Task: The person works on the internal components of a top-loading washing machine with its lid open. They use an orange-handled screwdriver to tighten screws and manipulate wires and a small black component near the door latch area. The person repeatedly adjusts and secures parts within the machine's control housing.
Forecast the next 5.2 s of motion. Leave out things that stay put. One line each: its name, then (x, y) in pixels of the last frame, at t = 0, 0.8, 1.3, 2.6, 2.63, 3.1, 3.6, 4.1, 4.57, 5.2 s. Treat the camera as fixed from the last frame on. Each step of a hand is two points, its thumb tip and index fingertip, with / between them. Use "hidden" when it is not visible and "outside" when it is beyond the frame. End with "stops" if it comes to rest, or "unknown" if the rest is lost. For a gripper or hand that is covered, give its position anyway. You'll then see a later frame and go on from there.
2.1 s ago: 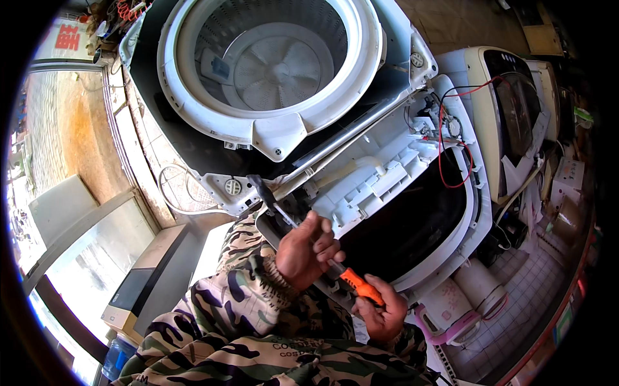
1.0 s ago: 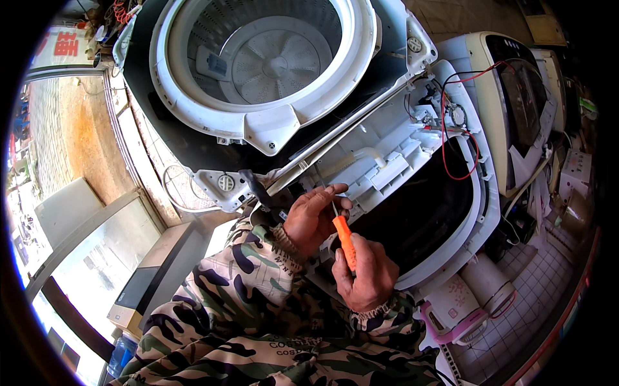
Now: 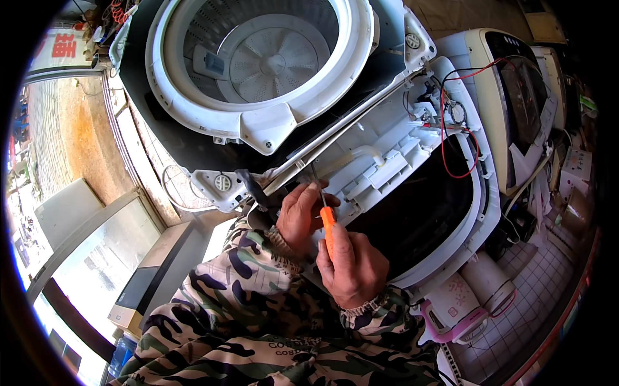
orange-handled screwdriver: (327, 214) (339, 218) (342, 217) (346, 217) (347, 216) (345, 218) (345, 226) (345, 216) (344, 220) (355, 232)
left hand: (316, 187)/(326, 183) (312, 196)/(305, 165) (316, 191)/(311, 164) (316, 187)/(310, 159) (317, 187)/(310, 159) (310, 187)/(306, 160) (304, 194)/(297, 163) (306, 193)/(298, 163) (308, 190)/(300, 161) (317, 177)/(311, 167)
right hand: (328, 244)/(337, 222) (342, 247)/(354, 226) (346, 246)/(360, 226) (349, 245)/(363, 225) (349, 245)/(364, 225) (345, 249)/(358, 228) (347, 255)/(361, 234) (348, 246)/(360, 225) (344, 252)/(357, 229) (353, 265)/(371, 244)

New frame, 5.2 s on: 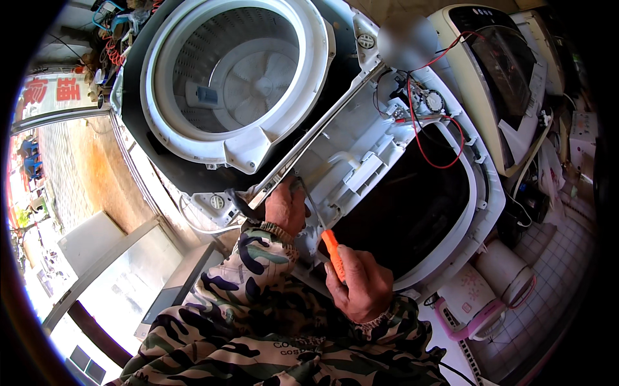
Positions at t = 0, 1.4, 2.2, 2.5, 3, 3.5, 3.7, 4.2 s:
orange-handled screwdriver: (327, 234) (384, 264) (384, 265) (387, 264) (384, 264) (362, 274) (363, 276) (362, 268)
left hand: (301, 188)/(298, 179) (297, 164)/(295, 159) (298, 167)/(293, 161) (300, 171)/(295, 168) (305, 161)/(302, 159) (274, 208)/(282, 203) (280, 208)/(288, 210) (281, 209)/(291, 213)
right hand: (331, 266)/(341, 245) (374, 289)/(395, 277) (373, 289)/(396, 278) (377, 288)/(398, 278) (377, 291)/(396, 279) (378, 300)/(384, 285) (382, 298)/(386, 284) (380, 293)/(389, 273)

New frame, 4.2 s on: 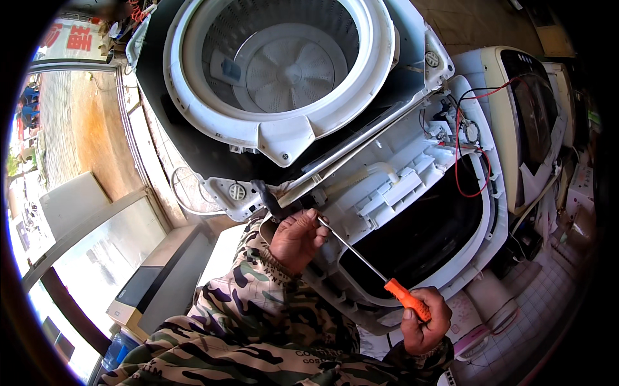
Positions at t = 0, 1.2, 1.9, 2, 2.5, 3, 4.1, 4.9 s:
orange-handled screwdriver: (391, 285) (405, 270) (422, 272) (372, 276) (294, 274) (247, 240) (247, 230) (321, 296)
small metal screw: (318, 217) (330, 212) (317, 231) (315, 234) (303, 249) hidden hidden hidden
left hand: (307, 210)/(317, 217) (318, 207)/(325, 209) (300, 229)/(305, 230) (309, 251)/(313, 250) (291, 254)/(299, 253) (272, 249)/(270, 241) (275, 244)/(262, 222) (322, 263)/(327, 268)
right hand: (406, 310)/(417, 292) (425, 287)/(442, 267) (419, 295)/(422, 275) (381, 297)/(386, 275) (308, 260)/(308, 246) (332, 193)/(335, 189) (339, 188)/(338, 192) (317, 315)/(331, 295)

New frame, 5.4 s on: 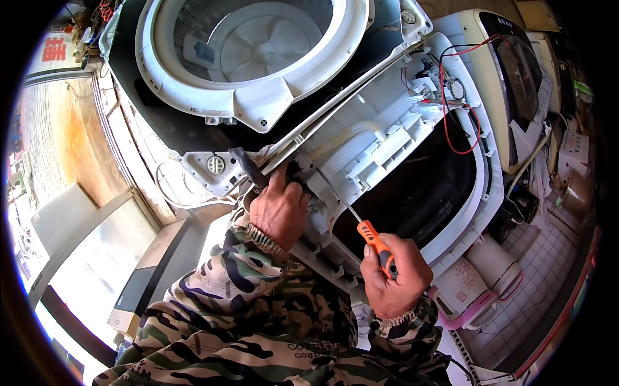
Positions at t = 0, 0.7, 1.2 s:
orange-handled screwdriver: (365, 228) (346, 211) (336, 212)
right hand: (368, 249)/(383, 235) (344, 231)/(374, 224) (327, 232)/(358, 223)

